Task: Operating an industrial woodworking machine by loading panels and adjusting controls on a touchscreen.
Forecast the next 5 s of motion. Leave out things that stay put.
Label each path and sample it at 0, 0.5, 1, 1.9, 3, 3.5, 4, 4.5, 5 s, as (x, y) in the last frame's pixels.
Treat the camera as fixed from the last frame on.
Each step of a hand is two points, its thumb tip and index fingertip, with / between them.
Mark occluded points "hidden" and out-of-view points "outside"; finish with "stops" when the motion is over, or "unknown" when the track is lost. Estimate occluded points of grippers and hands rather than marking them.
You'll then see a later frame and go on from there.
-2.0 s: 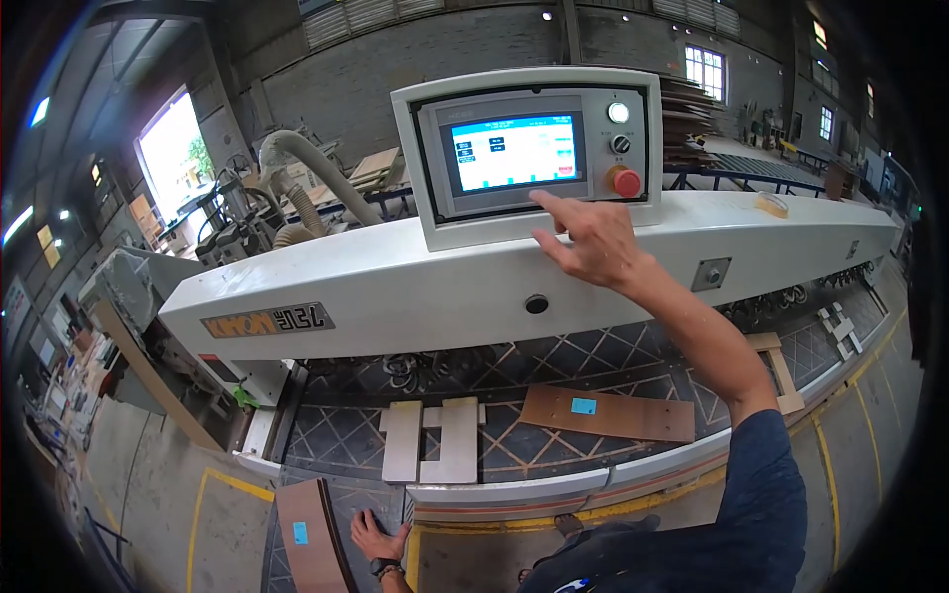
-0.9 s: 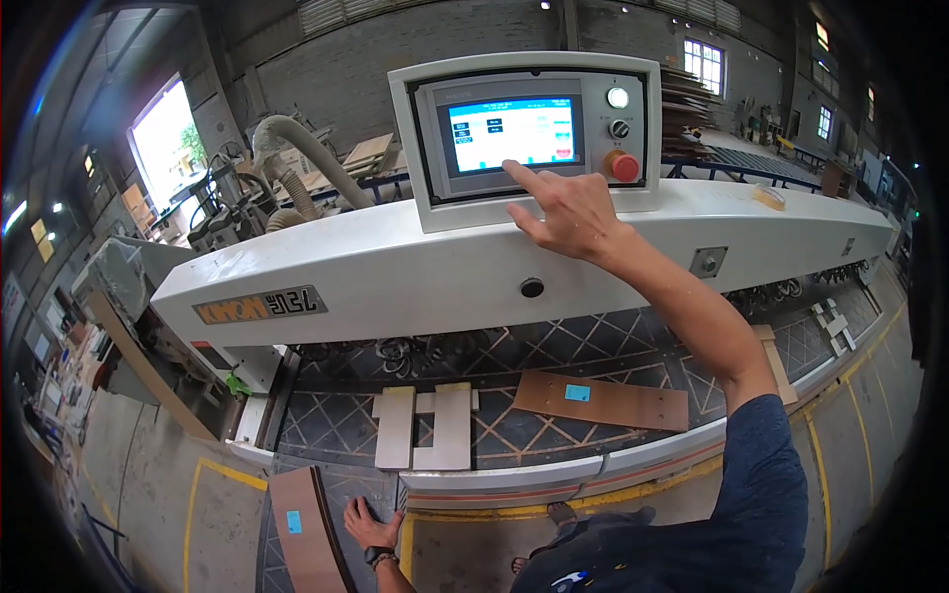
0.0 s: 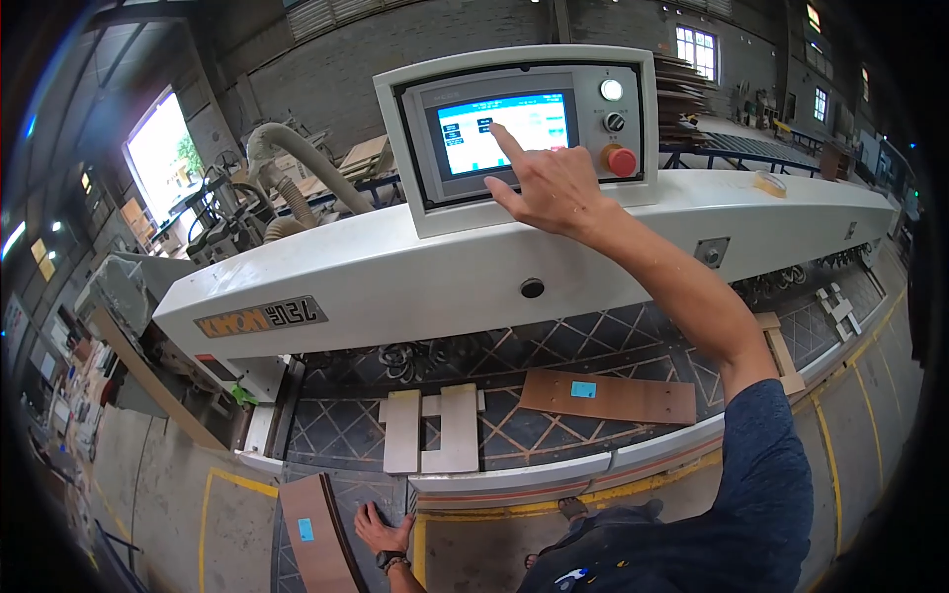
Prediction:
brown wooden panel with blue sticker: (608, 397) (608, 397) (608, 397) (608, 397) (608, 397) (608, 397) (606, 397) (584, 371) (519, 305)
right hand: (498, 185)/(499, 128) (505, 183)/(506, 128) (494, 202)/(488, 150) (494, 216)/(493, 160) (535, 213)/(526, 162) (544, 206)/(536, 158) (598, 424)/(594, 385) (621, 396)/(619, 360) (536, 319)/(531, 311)

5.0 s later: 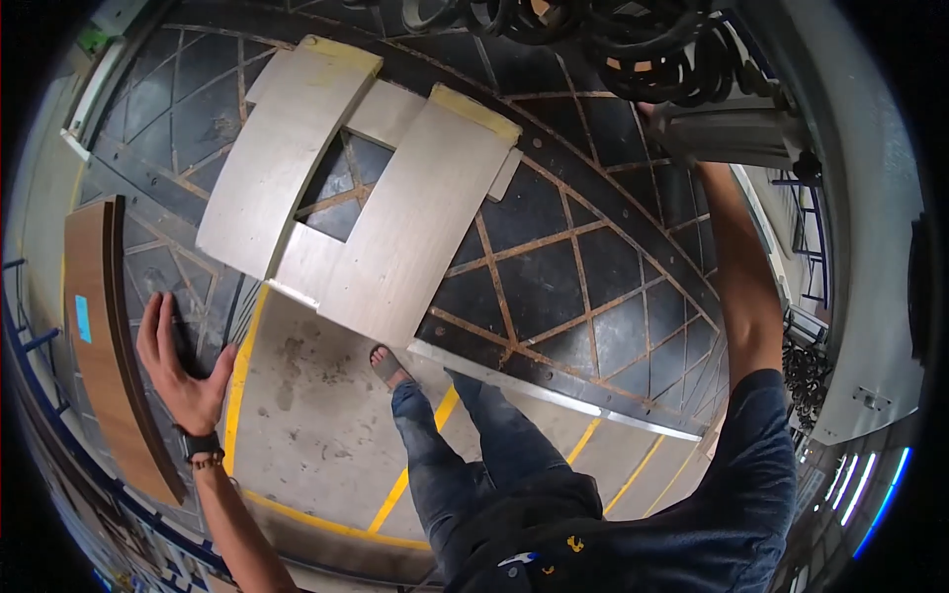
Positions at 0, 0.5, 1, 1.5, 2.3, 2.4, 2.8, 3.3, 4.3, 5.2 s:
brown wooden panel with blue sticker: (630, 71) (676, 131) stops
pale whitish wooden frame jig: (348, 185) (348, 185) (364, 150) (544, 170) (604, 140) (610, 137) (621, 150) stops
left hand: (223, 345)/(168, 294) (226, 339)/(171, 295) (223, 318)/(169, 277) stops
right hand: (652, 116)/(651, 98) (586, 224)/(603, 198) (320, 251)/(347, 169) (460, 246)/(484, 213) (523, 187)/(547, 156) (525, 184)/(550, 149) (545, 336)/(588, 279) (823, 355)/(863, 384) (631, 343)/(637, 341) (646, 350)/(649, 358)

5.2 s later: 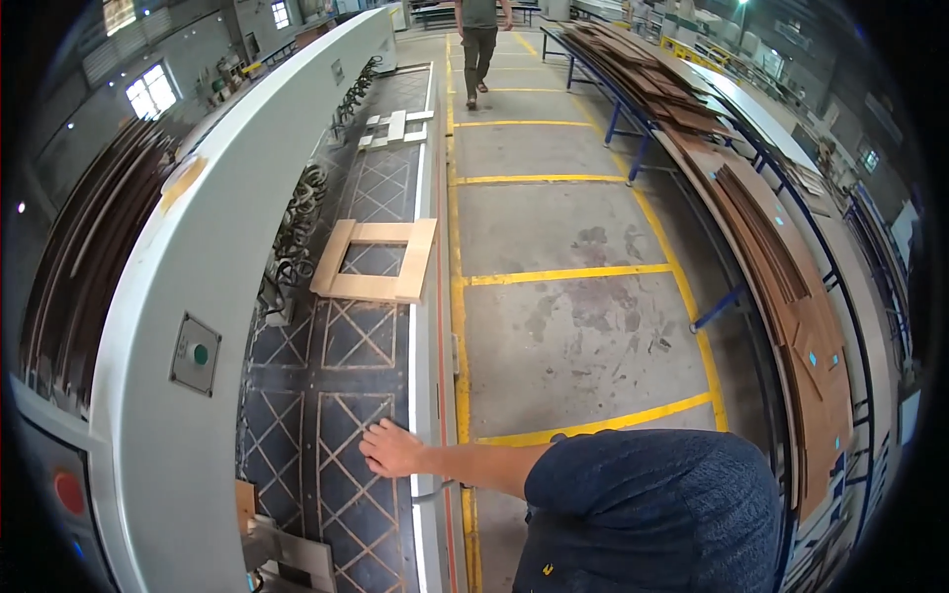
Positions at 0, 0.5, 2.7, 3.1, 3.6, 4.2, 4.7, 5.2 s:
left hand: (366, 592)/outside outside unknown

